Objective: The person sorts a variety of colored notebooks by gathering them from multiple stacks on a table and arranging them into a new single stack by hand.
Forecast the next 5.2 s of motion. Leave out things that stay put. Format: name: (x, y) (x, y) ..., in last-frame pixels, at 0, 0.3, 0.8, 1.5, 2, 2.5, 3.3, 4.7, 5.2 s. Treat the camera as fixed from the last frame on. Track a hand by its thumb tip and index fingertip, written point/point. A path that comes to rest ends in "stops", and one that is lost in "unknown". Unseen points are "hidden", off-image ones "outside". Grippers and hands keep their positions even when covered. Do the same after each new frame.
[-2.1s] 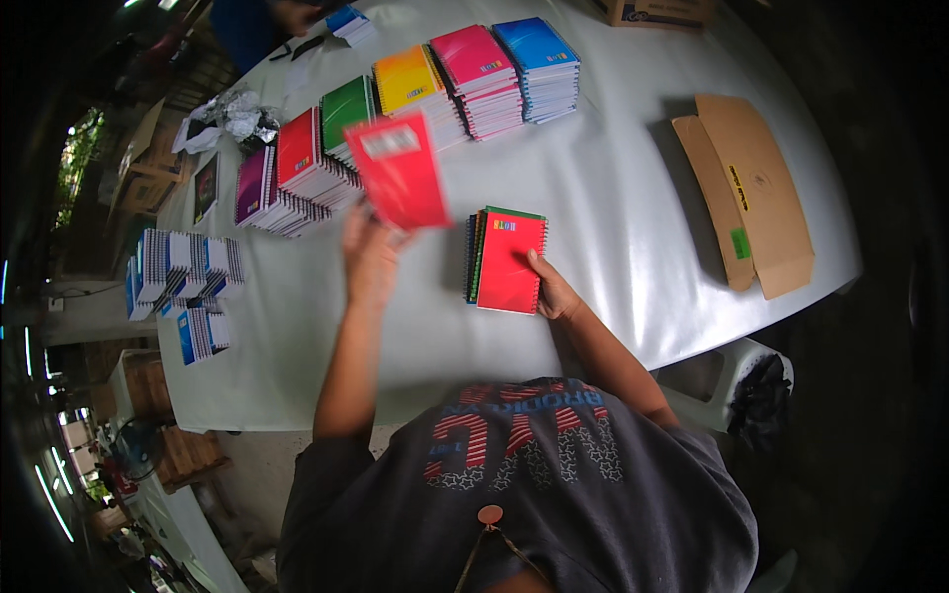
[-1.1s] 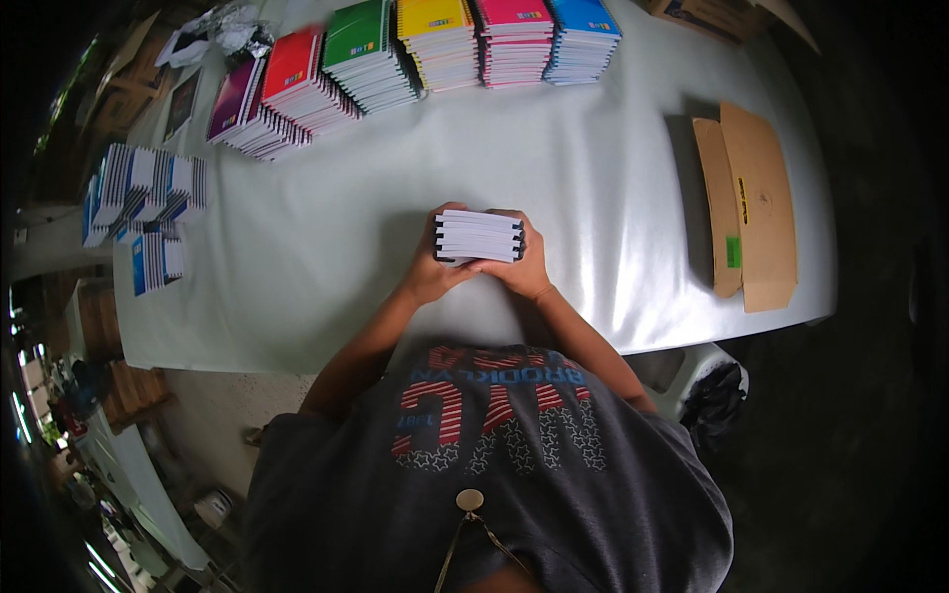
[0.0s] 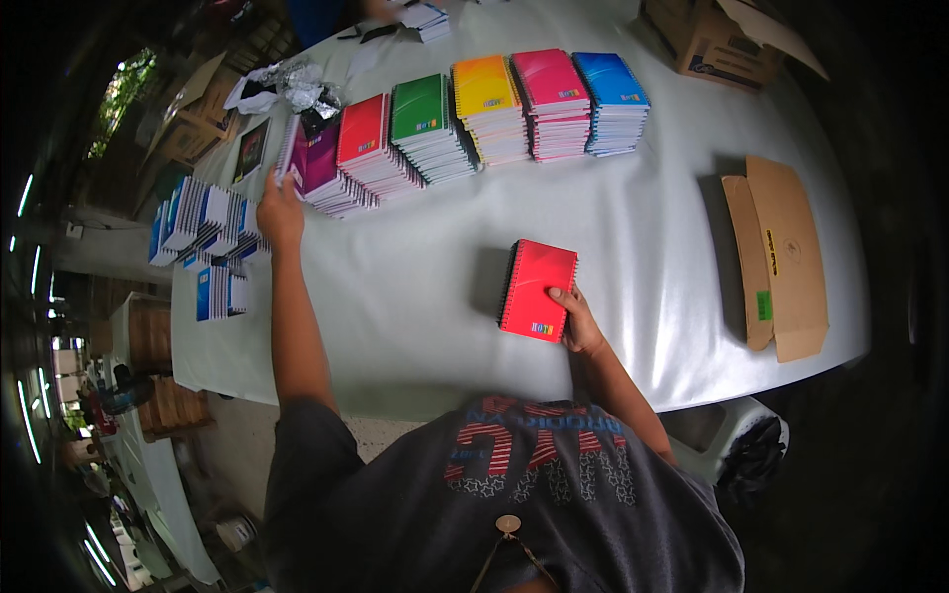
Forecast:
stack of assorted spiral notebooks: (535, 291) (535, 290) (534, 290) (538, 281) (543, 302) (529, 326) (535, 314) (538, 323) (529, 312)
red spiral notebook: (538, 291) (538, 290) (537, 290) (516, 277) (501, 268) hidden hidden hidden hidden
purple spiral notebook: (288, 153) (275, 141) (316, 145) (541, 279) (532, 299) (529, 352) (473, 330) (405, 247) (412, 247)
purple spiral notebook: hidden hidden hidden (571, 260) (568, 302) hidden hidden hidden hidden
left hand: (293, 176)/(280, 166) (283, 172)/(269, 162) (308, 166)/(300, 164) (546, 340)/(551, 325) (518, 311)/(514, 279) (519, 353)/(502, 289) (463, 334)/(463, 315) (520, 341)/(518, 301) (406, 242)/(379, 235)
right hand: (554, 285)/(541, 271) (550, 287)/(541, 269) (551, 287)/(542, 270) (579, 274)/(544, 268) (604, 283)/(547, 269) (524, 367)/(545, 284) (528, 354)/(554, 297) (527, 352)/(551, 304) (520, 341)/(546, 297)

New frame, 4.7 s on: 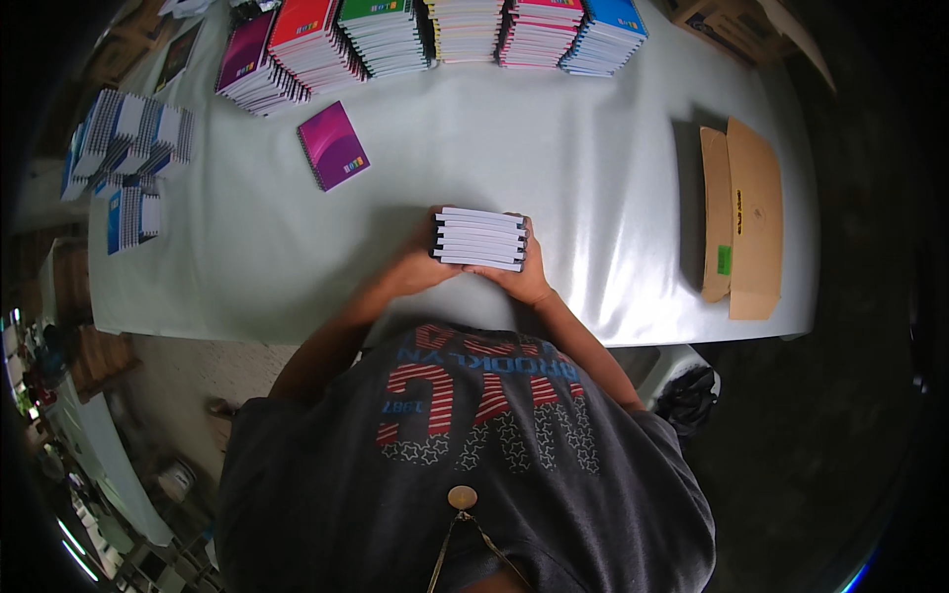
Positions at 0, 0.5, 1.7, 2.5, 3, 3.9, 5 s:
stack of assorted spiral notebooks: (480, 239) (474, 226) (478, 238) (482, 247) (482, 223) (474, 235) (90, 259)
purple spiral notebook: (334, 145) (341, 147) (474, 265) hidden hidden hidden hidden
left hand: (458, 258)/(460, 213) (335, 141)/(305, 134) (457, 268)/(421, 186) (465, 257)/(458, 217) (442, 227)/(408, 155) (474, 268)/(455, 212) (103, 249)/(119, 238)
right hand: (466, 270)/(497, 219) (461, 258)/(493, 211) (462, 284)/(501, 204) (485, 258)/(508, 196) (486, 251)/(494, 188) (477, 264)/(483, 217) unknown

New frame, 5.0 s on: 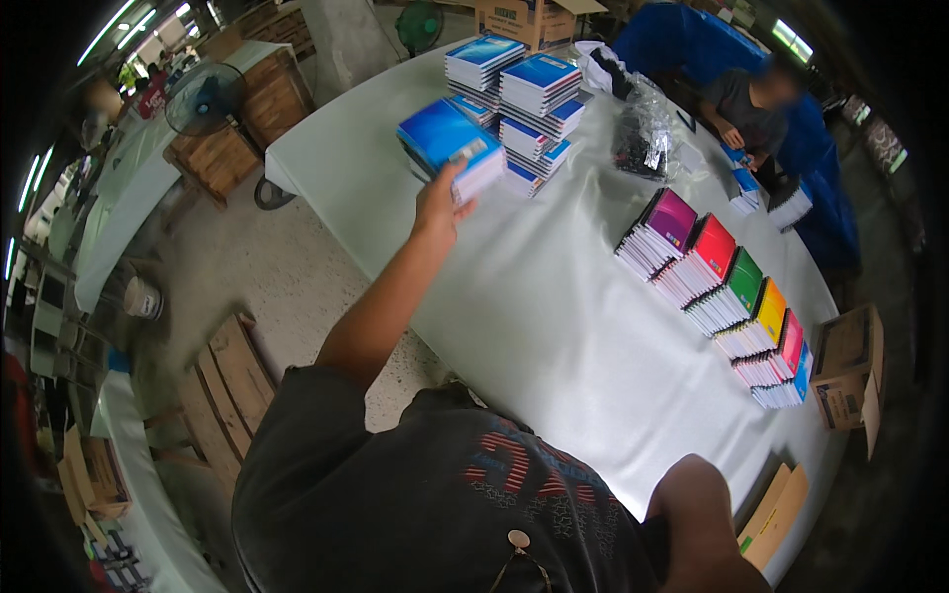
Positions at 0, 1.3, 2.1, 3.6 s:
left hand: (464, 162)/(464, 170) (464, 125)/(461, 137) (558, 275)/(545, 266) (782, 388)/(790, 373)
right hand: (658, 571)/(817, 569) (568, 582)/outside (611, 592)/outside (652, 466)/(657, 464)

